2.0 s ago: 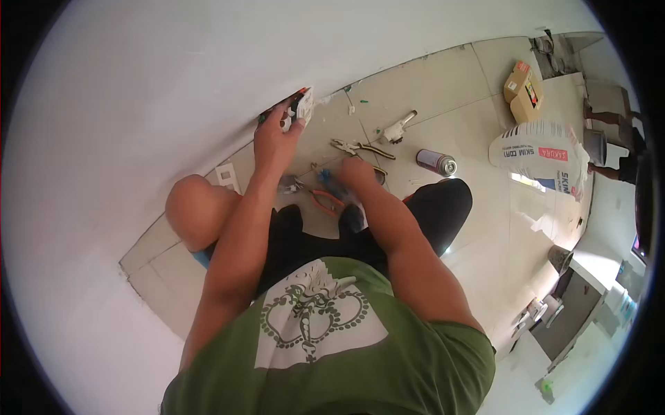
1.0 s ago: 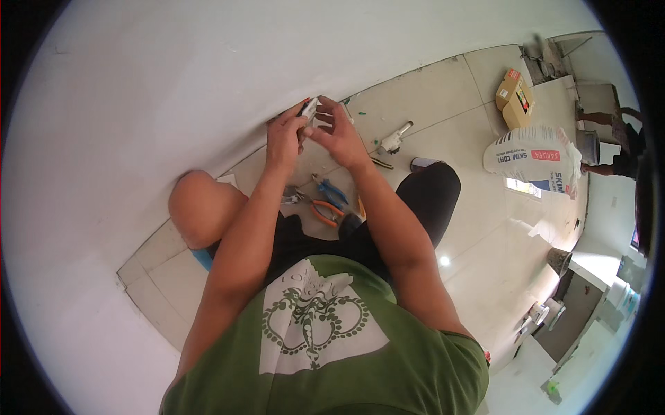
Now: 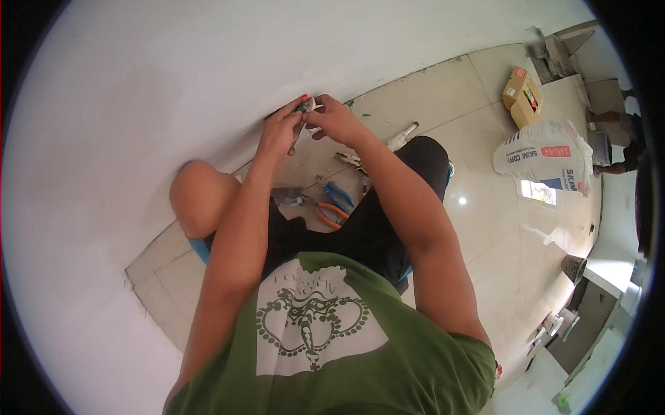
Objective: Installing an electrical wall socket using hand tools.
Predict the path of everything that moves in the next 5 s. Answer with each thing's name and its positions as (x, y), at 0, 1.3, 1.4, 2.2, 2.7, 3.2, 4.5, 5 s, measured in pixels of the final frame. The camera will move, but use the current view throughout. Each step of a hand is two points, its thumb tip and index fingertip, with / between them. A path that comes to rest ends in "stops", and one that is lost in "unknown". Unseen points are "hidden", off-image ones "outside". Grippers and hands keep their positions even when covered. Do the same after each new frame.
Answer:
yellow-handled screwdriver: hidden (360, 197) (360, 194) (333, 144) stops
left hand: (296, 114)/(304, 101) (305, 120)/(311, 102) (306, 119)/(312, 102) stops
right hand: (303, 116)/(310, 109) (359, 191)/(366, 195) (356, 190)/(363, 193) (340, 149)/(334, 150) (336, 149)/(330, 151) (337, 149)/(331, 152) (338, 147)/(337, 152) (352, 152)/(336, 146)

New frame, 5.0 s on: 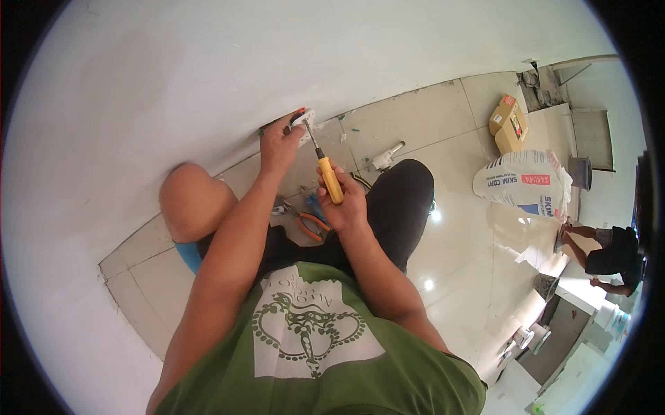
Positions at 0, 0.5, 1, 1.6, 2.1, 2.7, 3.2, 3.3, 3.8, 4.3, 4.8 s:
right hand: (340, 168)/(325, 160) (327, 165)/(330, 162) (333, 166)/(329, 167) (327, 168)/(329, 162) (325, 166)/(326, 167) (336, 167)/(327, 173) (326, 167)/(324, 169) (327, 166)/(329, 166) (329, 163)/(336, 164) (335, 164)/(331, 164) (340, 162)/(322, 168)

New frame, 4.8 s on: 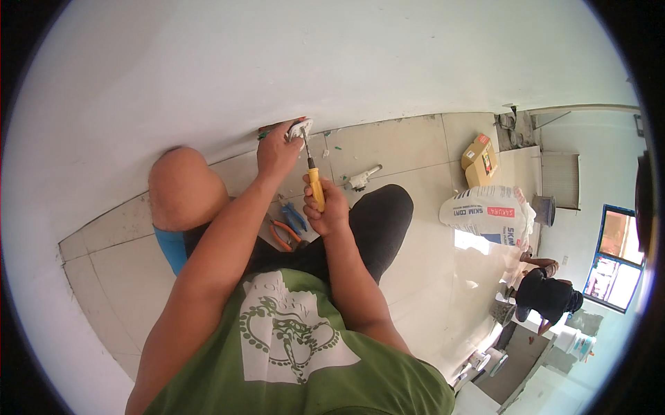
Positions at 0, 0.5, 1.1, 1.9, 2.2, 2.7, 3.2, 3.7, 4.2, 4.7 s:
right hand: (325, 175)/(307, 178) (319, 176)/(305, 180) (317, 174)/(303, 180) (319, 172)/(310, 174) (320, 175)/(322, 173) (318, 175)/(314, 178) (320, 175)/(305, 179) (312, 178)/(305, 178) (321, 171)/(306, 176) (316, 170)/(300, 179)

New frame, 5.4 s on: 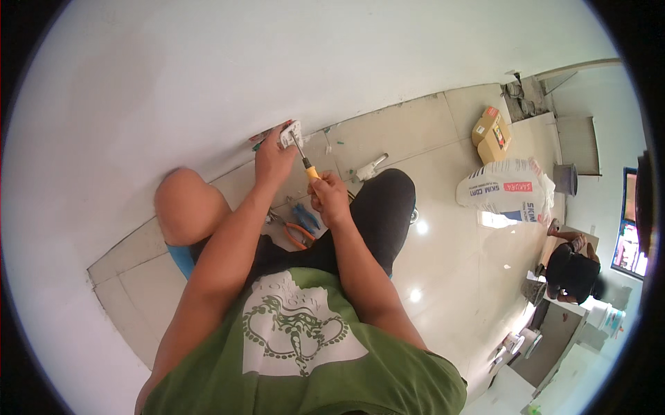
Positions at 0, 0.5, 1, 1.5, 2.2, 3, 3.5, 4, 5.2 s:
left hand: (291, 149)/(287, 121) (291, 148)/(286, 124) (290, 148)/(286, 124) (289, 147)/(285, 122) (289, 148)/(286, 121) (285, 149)/(283, 121) (291, 153)/(283, 123) (299, 147)/(306, 159) (306, 148)/(296, 161)

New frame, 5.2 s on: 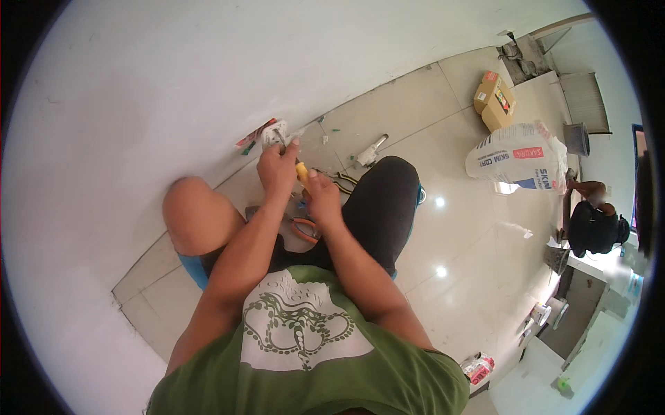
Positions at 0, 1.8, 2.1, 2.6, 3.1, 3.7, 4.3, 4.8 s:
white electrical wall socket: (275, 135) (280, 133) (291, 134) (292, 131) (277, 135) stops
yellow-handled screwdriver: (298, 164) (294, 162) (300, 159) (300, 163) (303, 164) (309, 168) stops
left hand: (297, 144)/(289, 158) (277, 144)/(270, 120) (279, 141)/(270, 118) (284, 139)/(274, 117) (289, 140)/(276, 120) (299, 143)/(299, 151) (293, 140)/(308, 146) (288, 135)/(302, 142)
right hand: (310, 172)/(306, 174) (301, 166)/(296, 169) (304, 165)/(305, 168) (306, 174)/(297, 183) (312, 171)/(301, 179) (319, 167)/(312, 174) (329, 173)/(314, 183) (307, 178)/(311, 176)

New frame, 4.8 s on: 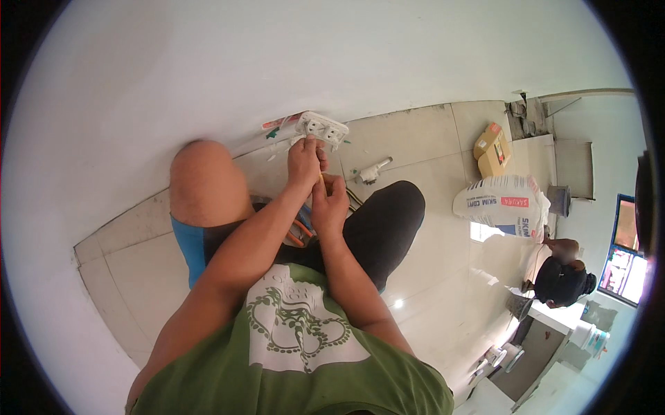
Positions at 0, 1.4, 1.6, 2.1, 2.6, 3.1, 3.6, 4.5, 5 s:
yellow-handled screwdriver: (321, 174) (306, 163) (302, 159) (312, 159) (312, 158) (309, 154) stops
left hand: (312, 134)/(322, 145) (307, 139)/(295, 118) (303, 134)/(292, 114) (309, 132)/(298, 115) (310, 132)/(299, 113) (314, 132)/(302, 114) (311, 131)/(302, 111) (313, 134)/(302, 113) (300, 120)/(296, 109)
right hand: (319, 180)/(322, 180) (308, 171)/(306, 174) (310, 164)/(303, 166) (313, 166)/(312, 166) (312, 165)/(305, 168) (316, 163)/(302, 167) (328, 162)/(316, 158) (316, 163)/(313, 167) (316, 164)/(310, 166)

